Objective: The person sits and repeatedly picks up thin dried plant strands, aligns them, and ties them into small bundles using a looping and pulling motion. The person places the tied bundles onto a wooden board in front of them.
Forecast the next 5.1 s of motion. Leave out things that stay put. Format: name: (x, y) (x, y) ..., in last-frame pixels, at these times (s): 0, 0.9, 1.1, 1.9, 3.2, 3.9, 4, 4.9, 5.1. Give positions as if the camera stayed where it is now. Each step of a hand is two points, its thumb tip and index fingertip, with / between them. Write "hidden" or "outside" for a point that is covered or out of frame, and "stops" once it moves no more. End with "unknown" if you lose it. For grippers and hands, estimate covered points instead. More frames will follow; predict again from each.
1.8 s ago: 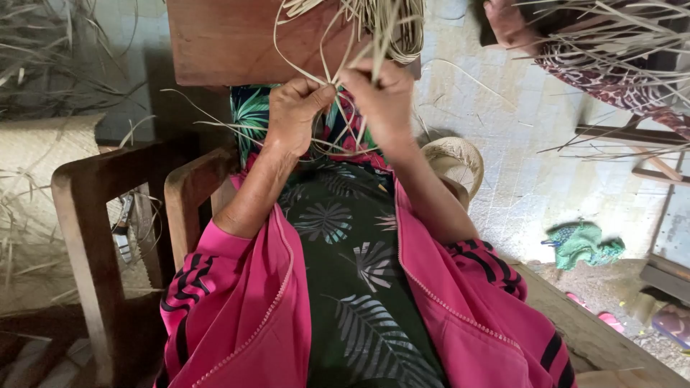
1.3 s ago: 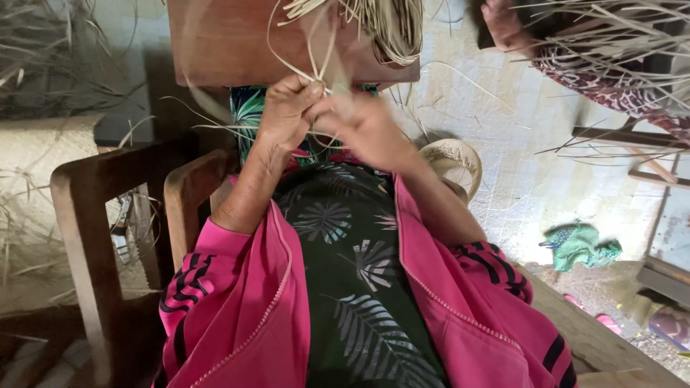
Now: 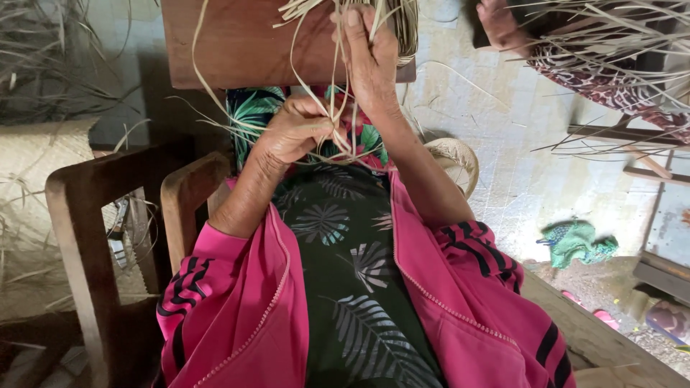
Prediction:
bunch of thin dried plant strands: (334, 119) (332, 107) (331, 104) (331, 93) (321, 89) (320, 66) (317, 69) (324, 67) (330, 73)
left hand: (332, 128)/(340, 126) (334, 116)/(337, 108) (328, 111)/(330, 100) (329, 95)/(321, 92) (325, 90)/(325, 94) (317, 56)/(313, 67) (321, 58)/(318, 66) (325, 72)/(329, 76) (327, 79)/(331, 76)
right hand: (353, 15)/(334, 21) (332, 94)/(331, 92) (351, 81)/(349, 82) (332, 103)/(324, 84) (331, 103)/(317, 99) (328, 81)/(322, 81) (268, 107)/(260, 102) (362, 68)/(353, 72) (348, 90)/(374, 110)

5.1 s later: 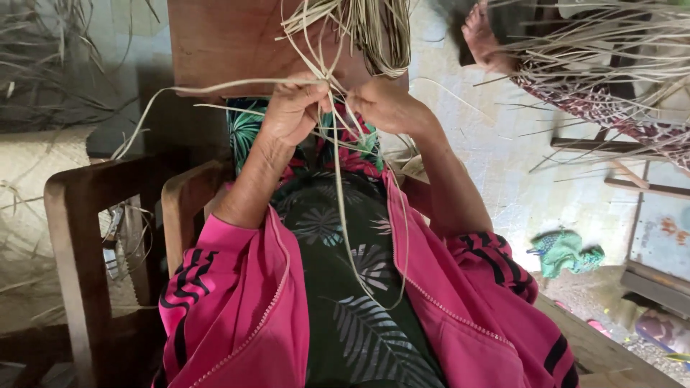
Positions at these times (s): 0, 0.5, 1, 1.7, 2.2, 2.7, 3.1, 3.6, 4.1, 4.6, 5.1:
left hand: (326, 88)/(329, 85) (320, 89)/(332, 84) (312, 83)/(316, 82) (325, 90)/(329, 86) (333, 92)/(335, 85) (334, 90)/(335, 88) (336, 90)/(335, 91) (328, 89)/(330, 87) (335, 82)/(328, 92) stops
right hand: (345, 98)/(370, 117) (353, 97)/(364, 104) (371, 80)/(365, 89) (370, 77)/(378, 69) (359, 97)/(349, 61) (361, 85)/(360, 69) (370, 75)/(374, 59) (558, 67)/(604, 60) (342, 83)/(340, 77) (346, 83)/(343, 80) (350, 85)/(356, 61)

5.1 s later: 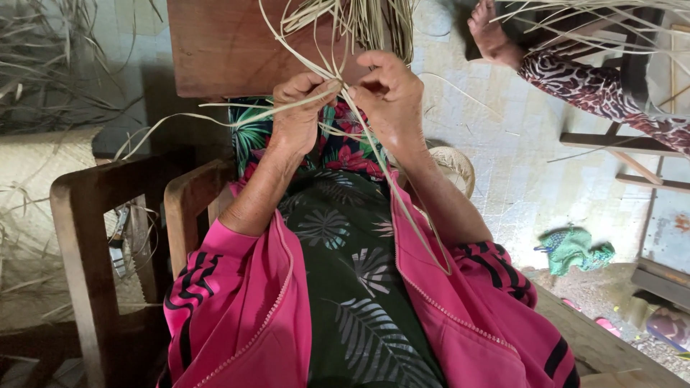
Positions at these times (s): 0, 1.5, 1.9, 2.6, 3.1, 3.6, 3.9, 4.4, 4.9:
bunch of thin dried plant strands: (342, 84) (337, 90) (338, 89) (339, 86) (340, 92) (342, 97) (343, 98) (346, 99) (350, 99)
left hand: (338, 84)/(336, 88) (333, 84)/(323, 98) (335, 85)/(330, 96) (337, 94)/(338, 89) (337, 95)/(338, 93) (341, 93)/(336, 104) (342, 92)/(335, 104) (346, 98)/(342, 102) (346, 97)/(338, 109)
right hand: (351, 85)/(357, 61) (346, 100)/(342, 106) (356, 99)/(347, 92) (349, 104)/(345, 85) (347, 107)/(339, 78) (331, 128)/(340, 88) (334, 114)/(347, 109) (375, 68)/(375, 71) (365, 88)/(364, 80)

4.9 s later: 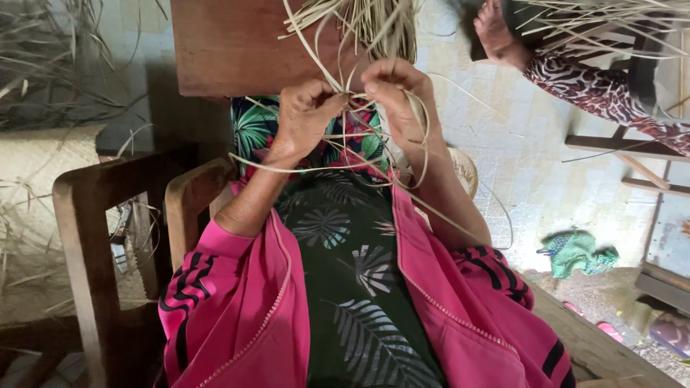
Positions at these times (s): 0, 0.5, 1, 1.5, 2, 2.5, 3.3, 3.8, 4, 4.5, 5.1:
bunch of thin dried plant strands: (351, 98) (353, 97) (361, 87) (361, 82) (363, 76) (350, 112) (352, 112) (359, 82) (370, 85) (374, 99) (373, 105)
left hand: (348, 95)/(340, 107) (351, 103)/(339, 119) (351, 101)/(323, 114) (360, 104)/(357, 111) (351, 89)/(353, 91) (352, 78)/(345, 78) (345, 83)/(345, 79) (351, 93)/(349, 93) (350, 89)/(353, 96) (381, 159)/(368, 62) (398, 134)/(379, 91)
right hand: (367, 87)/(365, 79) (342, 83)/(343, 82) (338, 85)/(340, 86) (347, 71)/(358, 67) (350, 71)/(347, 70) (328, 87)/(341, 94) (334, 77)/(340, 85) (361, 60)/(360, 60) (410, 36)/(409, 56) (420, 31)/(420, 79) (439, 35)/(432, 85)

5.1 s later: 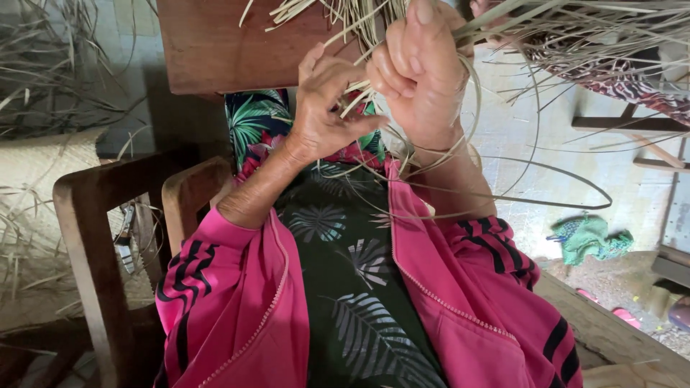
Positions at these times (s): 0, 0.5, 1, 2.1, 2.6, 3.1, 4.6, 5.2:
bunch of thin dried plant strands: (361, 88) (369, 78) (363, 92) (336, 104) (304, 89) (289, 96) (340, 77) (272, 67)
reddish-brown wooden board table: (281, 43) (281, 43) (281, 43) (281, 43) (281, 43) outside (291, 43) (291, 43)
left hand: (391, 119)/(369, 75) (342, 98)/(344, 89) (65, 75)/(7, 8) (305, 120)/(291, 121) (253, 93)/(244, 84) (206, 77)/(189, 77) (334, 81)/(324, 85) (258, 62)/(258, 82)
right hand: (419, 6)/(417, 61) outside/(477, 30) (494, 6)/(491, 46) (412, 118)/(418, 141) (430, 44)/(437, 41) (411, 42)/(406, 58) (351, 87)/(361, 96) (282, 85)/(293, 50)

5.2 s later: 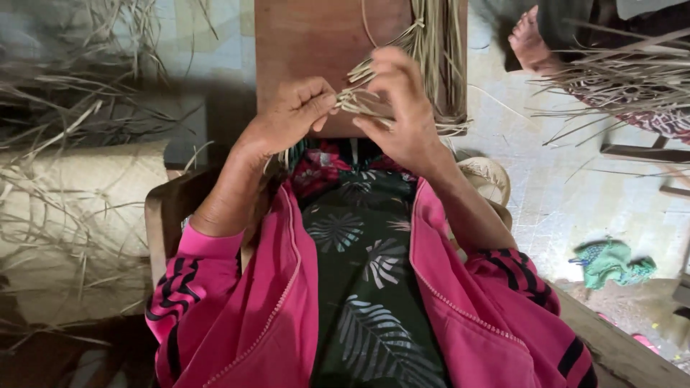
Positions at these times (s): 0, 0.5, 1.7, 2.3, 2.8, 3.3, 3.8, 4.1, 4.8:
bunch of thin dried plant strands: (347, 101) (366, 113) (389, 106) (389, 113) (387, 114) (385, 118) (387, 132) (392, 138) (393, 128)
left hand: (335, 96)/(331, 113) (358, 109)/(354, 117) (390, 122)/(368, 118) (389, 117)/(381, 113) (382, 105)/(380, 110) (385, 123)/(400, 100) (376, 112)/(373, 128) (383, 125)/(377, 137) (378, 128)/(383, 134)
right hand: (353, 117)/(372, 90) (367, 124)/(386, 129) (400, 90)/(409, 119) (404, 100)/(413, 126) (397, 103)/(407, 127) (381, 131)/(391, 142) (394, 126)/(415, 136) (409, 134)/(431, 144) (411, 125)/(428, 138)

